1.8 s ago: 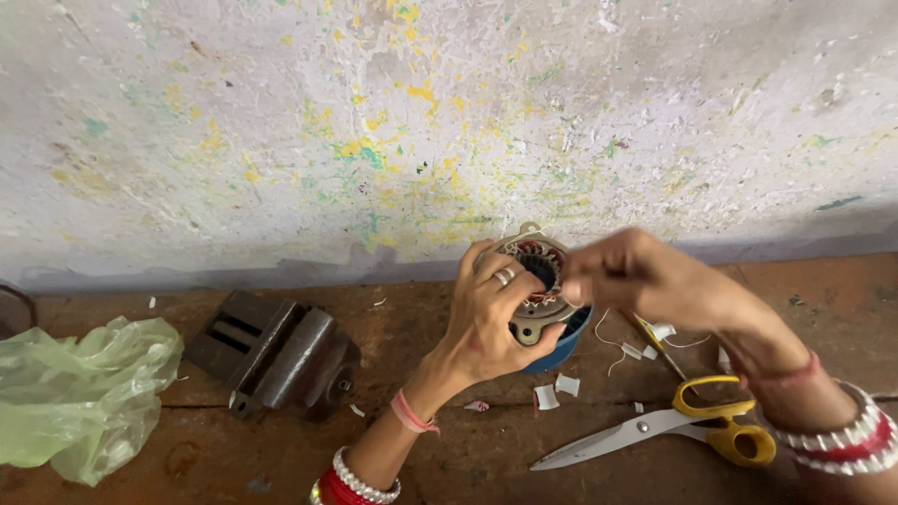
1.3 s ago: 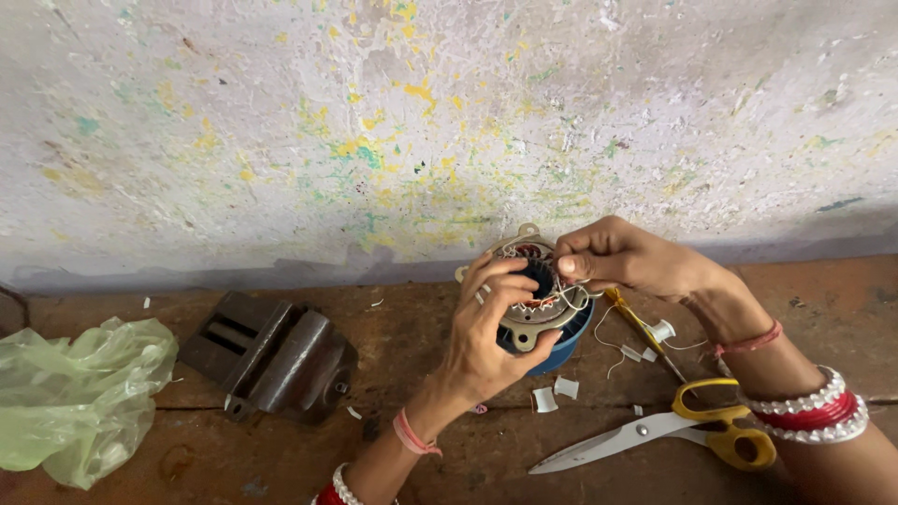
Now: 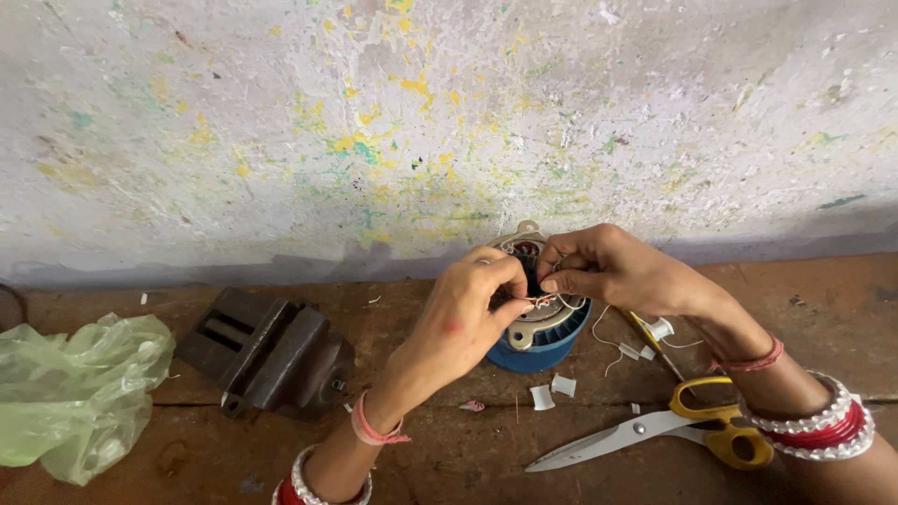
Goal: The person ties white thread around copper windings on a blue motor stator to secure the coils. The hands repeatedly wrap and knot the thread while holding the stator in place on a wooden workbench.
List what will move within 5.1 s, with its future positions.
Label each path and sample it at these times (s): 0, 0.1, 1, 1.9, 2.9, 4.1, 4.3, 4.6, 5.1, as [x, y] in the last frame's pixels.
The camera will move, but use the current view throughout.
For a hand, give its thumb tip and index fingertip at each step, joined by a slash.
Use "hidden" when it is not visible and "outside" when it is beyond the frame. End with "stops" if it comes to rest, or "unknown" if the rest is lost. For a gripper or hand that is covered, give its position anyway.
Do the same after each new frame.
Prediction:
left hand: [530, 309]/[518, 294] [532, 305]/[521, 292] [537, 300]/[542, 286] [528, 302]/[539, 287] [567, 334]/[538, 282] [532, 292]/[538, 292] [534, 295]/[538, 294] [557, 324]/[535, 295] [527, 300]/[537, 300]
right hand: [553, 289]/[541, 285] [553, 288]/[542, 284] [558, 285]/[550, 283] [556, 290]/[543, 283] [556, 291]/[543, 284] [559, 303]/[555, 294] [558, 301]/[552, 291] [555, 303]/[553, 280] [577, 307]/[568, 303]

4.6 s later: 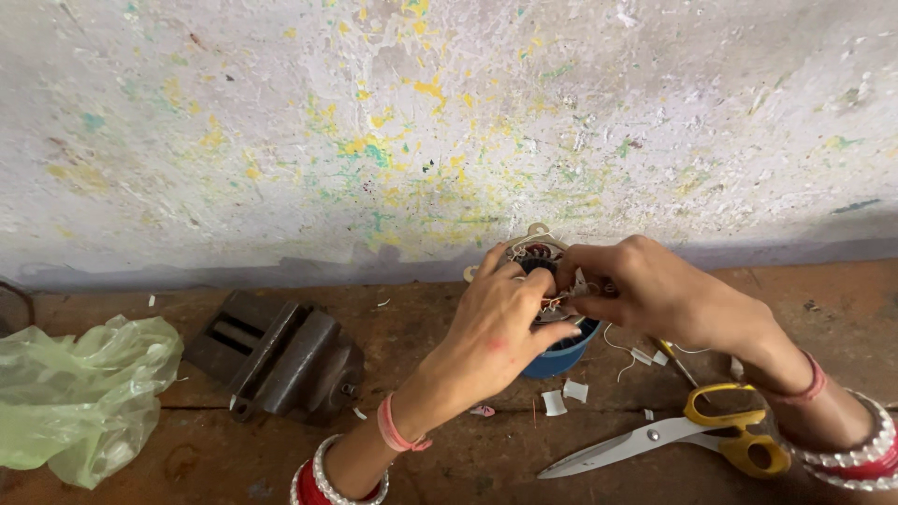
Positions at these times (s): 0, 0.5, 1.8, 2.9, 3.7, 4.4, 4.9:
white thread: [572, 290] [573, 298] [582, 293] [610, 246] [616, 258] [578, 263] [583, 266]
left hand: [571, 328]/[548, 299] [539, 304]/[549, 304] [570, 328]/[559, 297] [540, 283]/[539, 289] [544, 278]/[532, 288] stops
right hand: [569, 307]/[565, 283] [591, 312]/[581, 307] [568, 249]/[581, 285] [672, 219]/[678, 212] [660, 228]/[639, 218] [601, 262]/[584, 248] [597, 249]/[580, 231]

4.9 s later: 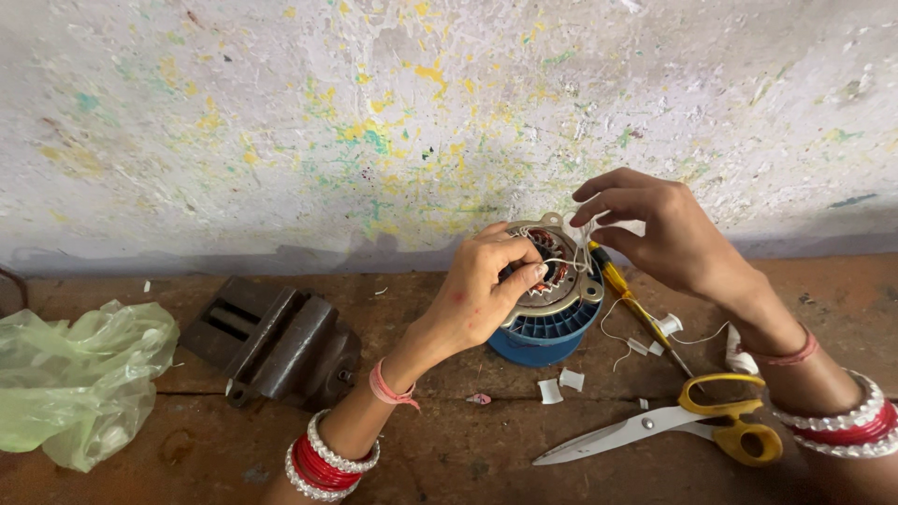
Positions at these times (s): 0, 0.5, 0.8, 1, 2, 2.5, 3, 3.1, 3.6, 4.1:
white thread: [578, 255] [572, 267] [561, 263] [561, 262] [566, 264] [565, 263] [563, 266] [562, 266] [555, 270] [553, 266]
left hand: [543, 270]/[529, 275] [542, 271]/[532, 273] [543, 270]/[533, 271] [542, 270]/[530, 271] [541, 272]/[538, 268] [542, 273]/[541, 269] [543, 270]/[542, 265] [543, 272]/[542, 265] [542, 273]/[541, 269] [542, 269]/[548, 263]
right hand: [593, 239]/[576, 221] [600, 259]/[589, 254] [592, 287]/[566, 275] [592, 284]/[573, 274] [618, 286]/[585, 277] [602, 283]/[585, 281] [576, 304]/[581, 302] [576, 306]/[580, 306] [572, 295]/[565, 288] [554, 307]/[545, 295]

